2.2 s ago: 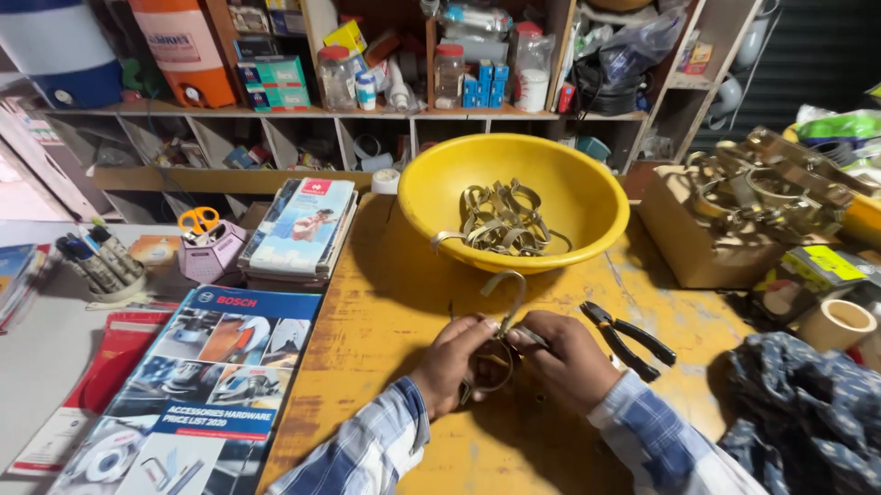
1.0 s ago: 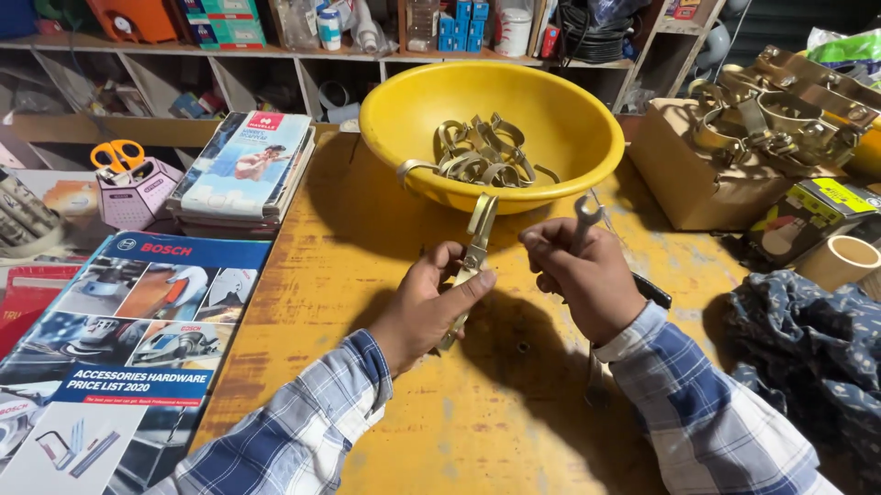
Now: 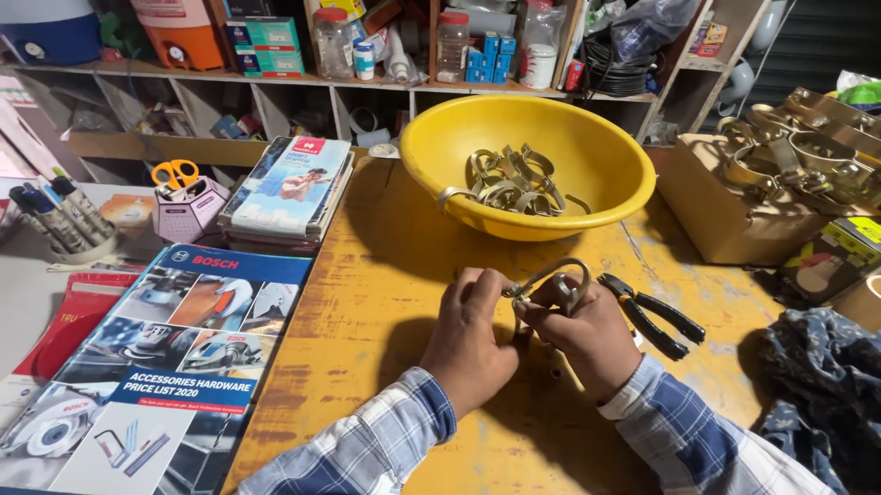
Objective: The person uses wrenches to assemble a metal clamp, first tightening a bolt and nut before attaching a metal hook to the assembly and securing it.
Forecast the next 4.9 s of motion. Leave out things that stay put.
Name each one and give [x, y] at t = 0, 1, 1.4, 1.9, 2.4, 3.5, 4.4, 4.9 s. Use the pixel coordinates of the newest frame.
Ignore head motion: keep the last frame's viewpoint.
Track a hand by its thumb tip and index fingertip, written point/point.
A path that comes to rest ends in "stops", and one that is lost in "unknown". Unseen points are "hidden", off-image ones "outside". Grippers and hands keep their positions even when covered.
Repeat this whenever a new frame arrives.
brass-colored metal clamp with hook: [518, 294] [535, 324] [548, 303] [539, 310] [537, 315] [498, 288] [505, 300] [510, 291]
small open-end wrench: [569, 298] [596, 268] [606, 267] [596, 268] [581, 271] [545, 318] [534, 302] [553, 303]
left hand: [504, 339]/[504, 289] [511, 317]/[530, 319] [565, 354]/[542, 307] [553, 353]/[542, 318] [557, 382]/[519, 312] [514, 325]/[496, 292] [501, 314]/[511, 297] [501, 296]/[502, 305]
right hand: [529, 314]/[531, 311] [558, 273]/[545, 264] [572, 260]/[573, 276] [568, 265]/[565, 275] [557, 267]/[552, 273] [550, 308]/[533, 317] [523, 307]/[524, 306] [562, 318]/[549, 312]

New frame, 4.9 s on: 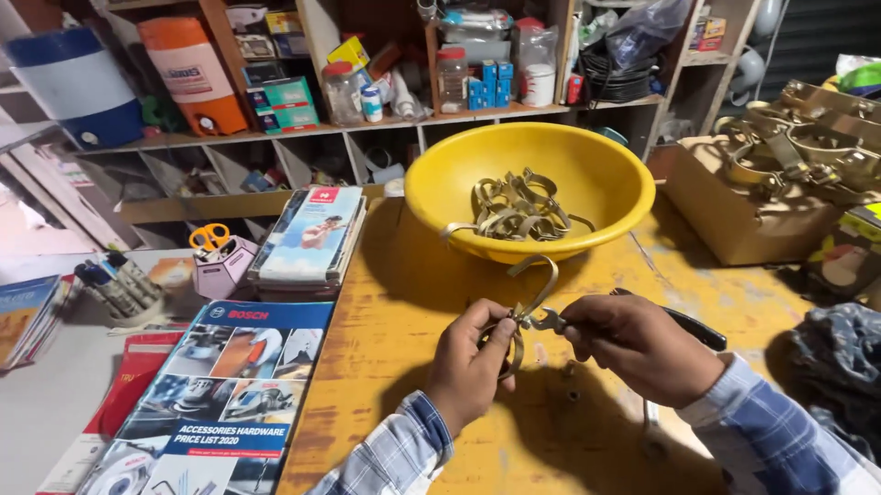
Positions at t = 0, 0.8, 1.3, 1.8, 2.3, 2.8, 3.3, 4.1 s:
brass-colored metal clamp with hook: [520, 316] [530, 336] [546, 348] [540, 351] [533, 339] [528, 354] [519, 344] [515, 330]
small open-end wrench: [564, 326] [564, 348] [583, 359] [570, 357] [560, 344] [555, 356] [552, 347] [557, 343]
left hand: [512, 322]/[515, 331] [520, 333]/[523, 349] [536, 347]/[538, 360] [533, 350]/[533, 367] [524, 335]/[529, 352] [529, 352]/[521, 356] [513, 340]/[506, 341] [512, 329]/[507, 336]
right hand: [574, 340]/[561, 335] [569, 356]/[570, 356] [597, 365]/[595, 359] [584, 362]/[577, 354] [568, 348]/[582, 349] [565, 359]/[573, 361] [568, 352]/[574, 349] [566, 348]/[571, 344]

